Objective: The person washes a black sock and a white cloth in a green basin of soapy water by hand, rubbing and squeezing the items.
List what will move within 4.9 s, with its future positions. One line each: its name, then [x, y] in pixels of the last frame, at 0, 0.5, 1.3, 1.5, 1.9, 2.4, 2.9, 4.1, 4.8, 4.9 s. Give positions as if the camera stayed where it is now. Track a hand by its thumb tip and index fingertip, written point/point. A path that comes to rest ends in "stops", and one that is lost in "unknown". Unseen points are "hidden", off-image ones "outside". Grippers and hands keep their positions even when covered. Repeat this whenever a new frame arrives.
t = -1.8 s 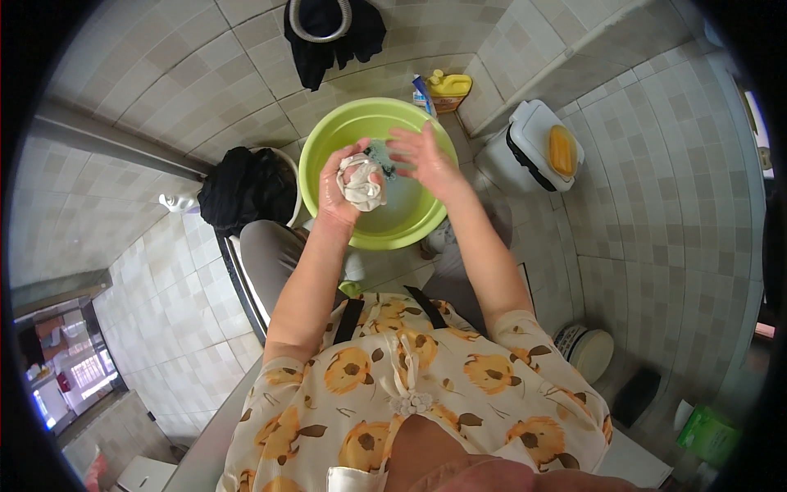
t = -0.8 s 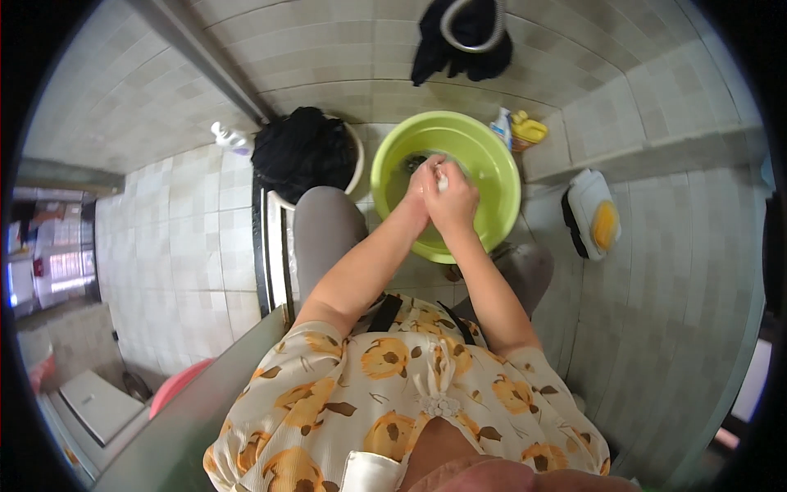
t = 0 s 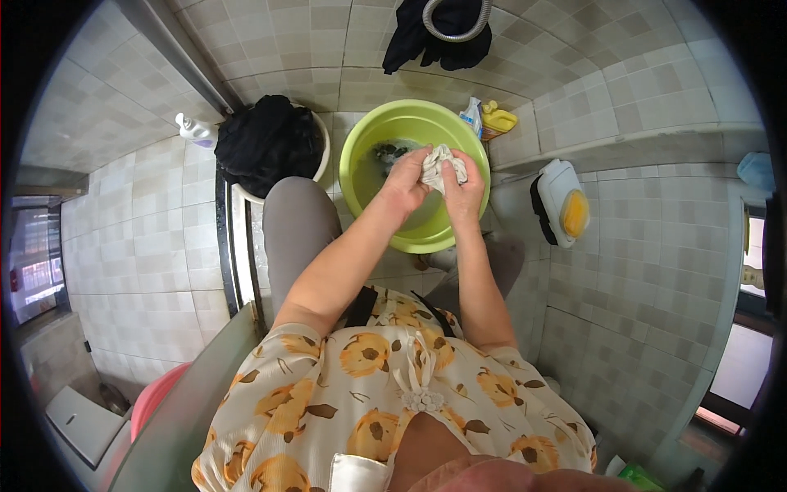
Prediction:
white cloth: [441, 169] [418, 176] [407, 188] [422, 174] [447, 170] [425, 176] [399, 179] [436, 191] [430, 188] [427, 179]
left hand: [426, 146]/[437, 147] [413, 151]/[426, 155] [415, 152]/[426, 154] [420, 158]/[431, 162] [436, 157]/[440, 161] [418, 157]/[427, 158] [415, 163]/[419, 166] [429, 176]/[437, 182] [425, 166]/[436, 171] [413, 162]/[422, 169]
right hand: [446, 163]/[451, 153] [408, 168]/[421, 166] [408, 177]/[416, 170] [427, 148]/[434, 150] [476, 152]/[469, 143] [409, 169]/[418, 171] [384, 187]/[396, 184] [431, 171]/[435, 174] [435, 160]/[441, 163] [423, 168]/[429, 170]

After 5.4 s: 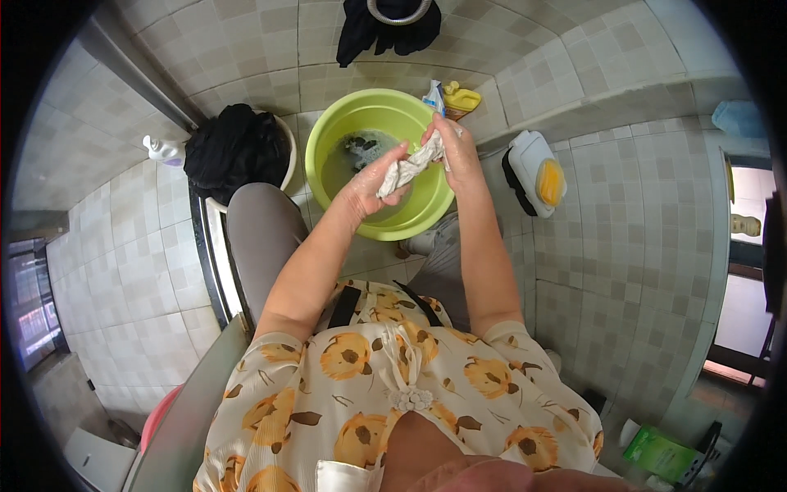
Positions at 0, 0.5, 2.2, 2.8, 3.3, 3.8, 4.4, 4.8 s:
white cloth: [412, 165] [389, 154] [389, 176] [389, 181] [398, 179] [414, 174] [404, 171] [406, 168]
left hand: [400, 144]/[410, 160] [374, 129]/[379, 131] [402, 158]/[403, 158] [404, 163]/[404, 162] [415, 162]/[414, 161] [432, 158]/[431, 158] [419, 137]/[423, 135] [419, 126]/[422, 126]
right hand: [437, 116]/[428, 136] [440, 119]/[418, 120] [442, 150]/[444, 142] [452, 173]/[452, 160] [442, 172]/[442, 168] [453, 170]/[452, 166] [530, 232]/[528, 228] [537, 245]/[536, 241]

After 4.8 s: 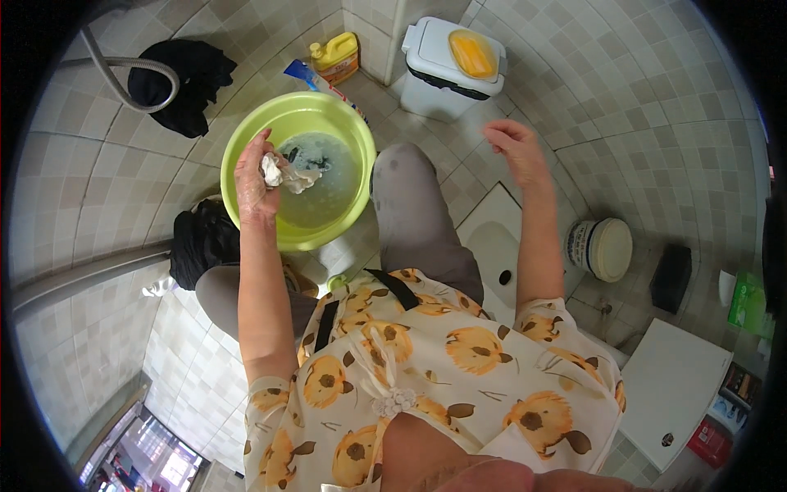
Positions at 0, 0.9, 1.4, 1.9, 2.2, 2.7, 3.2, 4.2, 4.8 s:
white cloth: [287, 175] [249, 191] [240, 193] [246, 193] [250, 193] [263, 184] [265, 186] [268, 184] [264, 190]
left hand: [262, 137]/[271, 130] [202, 167]/[216, 154] [200, 170]/[214, 156] [204, 172]/[218, 158] [211, 170]/[223, 157] [228, 157]/[241, 146] [232, 160]/[243, 150] [234, 154]/[249, 145] [229, 164]/[240, 155]
right hand: [485, 133]/[483, 130] [296, 146]/[295, 145] [270, 188]/[268, 180] [274, 182]/[274, 180] [278, 174]/[280, 174] [322, 134]/[320, 133] [441, 95]/[436, 94] [516, 190]/[518, 183] [365, 97]/[334, 119]

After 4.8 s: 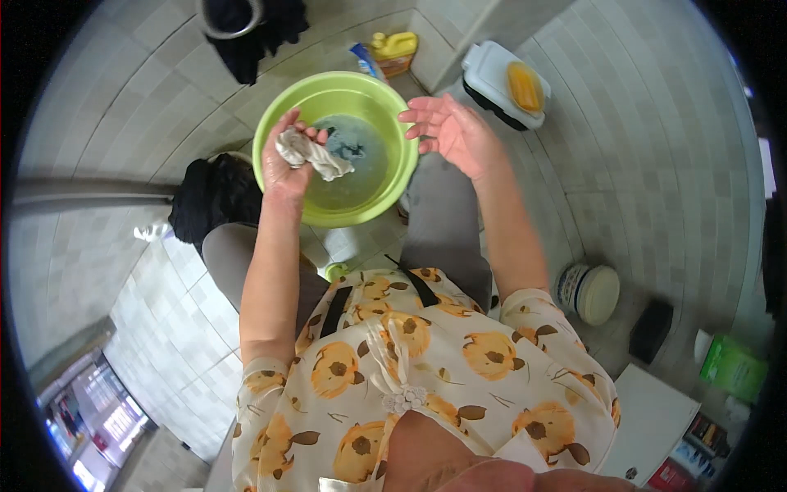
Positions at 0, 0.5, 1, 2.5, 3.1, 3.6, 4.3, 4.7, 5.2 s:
white cloth: [311, 154] [306, 155] [298, 150] [333, 154] [337, 133] [308, 166] [338, 137] [347, 120] [320, 161]
left hand: [283, 117]/[297, 112] [276, 119]/[287, 114] [267, 126]/[279, 111] [313, 133]/[328, 133] [314, 129]/[323, 129] [297, 137]/[315, 135] [315, 120]/[335, 118] [303, 122]/[348, 118] [306, 131]/[320, 135]
right hand: [450, 95]/[412, 105] [322, 142]/[289, 111] [329, 131]/[318, 125] [309, 112]/[326, 124] [329, 127]/[329, 121] [292, 158]/[313, 158] [354, 82]/[348, 101] [382, 53]/[364, 75] [315, 120]/[313, 134]

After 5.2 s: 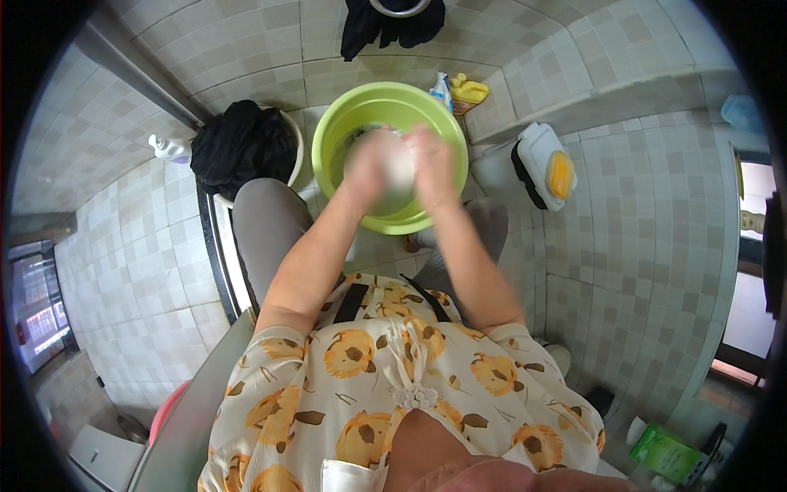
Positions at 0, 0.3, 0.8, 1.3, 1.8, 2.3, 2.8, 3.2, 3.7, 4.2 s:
white cloth: [400, 164] [405, 160] [390, 150] [437, 160] [442, 148] [450, 154] [410, 173] [407, 174] [398, 164] [416, 158]
left hand: [396, 130]/[403, 141] [400, 139]/[412, 149] [389, 135]/[407, 137] [432, 172]/[440, 161] [422, 152]/[433, 154] [436, 172]/[432, 178] [401, 139]/[415, 149] [406, 146]/[417, 153] [396, 145]/[403, 148] [405, 133]/[411, 140]
right hand: [427, 129]/[413, 139] [398, 122]/[405, 137] [385, 133]/[397, 146] [468, 111]/[459, 125] [489, 111]/[469, 116] [504, 124]/[486, 125] [405, 132]/[410, 146] [405, 129]/[410, 142] [388, 147]/[395, 154] [441, 136]/[423, 143]

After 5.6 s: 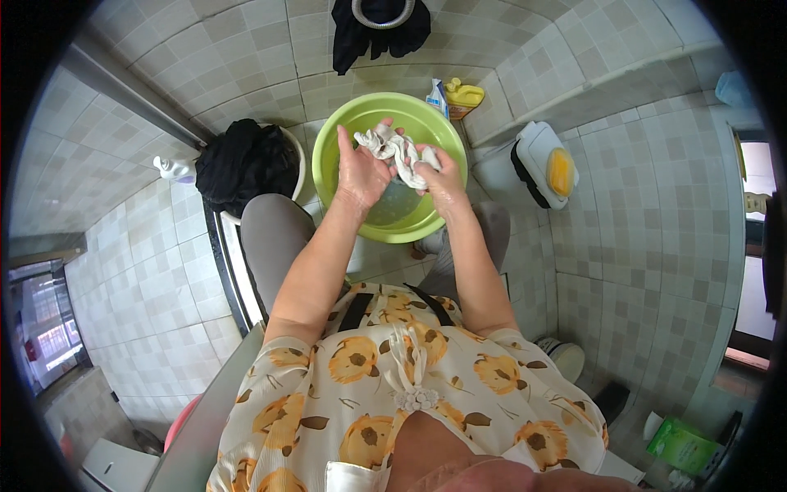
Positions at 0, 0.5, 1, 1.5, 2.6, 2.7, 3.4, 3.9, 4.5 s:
white cloth: [398, 154] [344, 190] [400, 176] [353, 192] [393, 160] [393, 160] [396, 160] stops
left hand: [363, 129]/[388, 122] [361, 147]/[369, 150] [387, 155]/[404, 153] [363, 142]/[370, 151] [378, 132]/[403, 140] [377, 132]/[404, 140] [374, 127]/[416, 136] [380, 129]/[415, 142] [386, 132]/[418, 143]
right hand: [414, 163]/[414, 150] [352, 177]/[362, 164] [392, 139]/[401, 141] [361, 181]/[368, 174] [391, 176]/[405, 127] [393, 173]/[408, 126] [459, 129]/[448, 118] [454, 137]/[457, 134] [469, 109]/[472, 105]

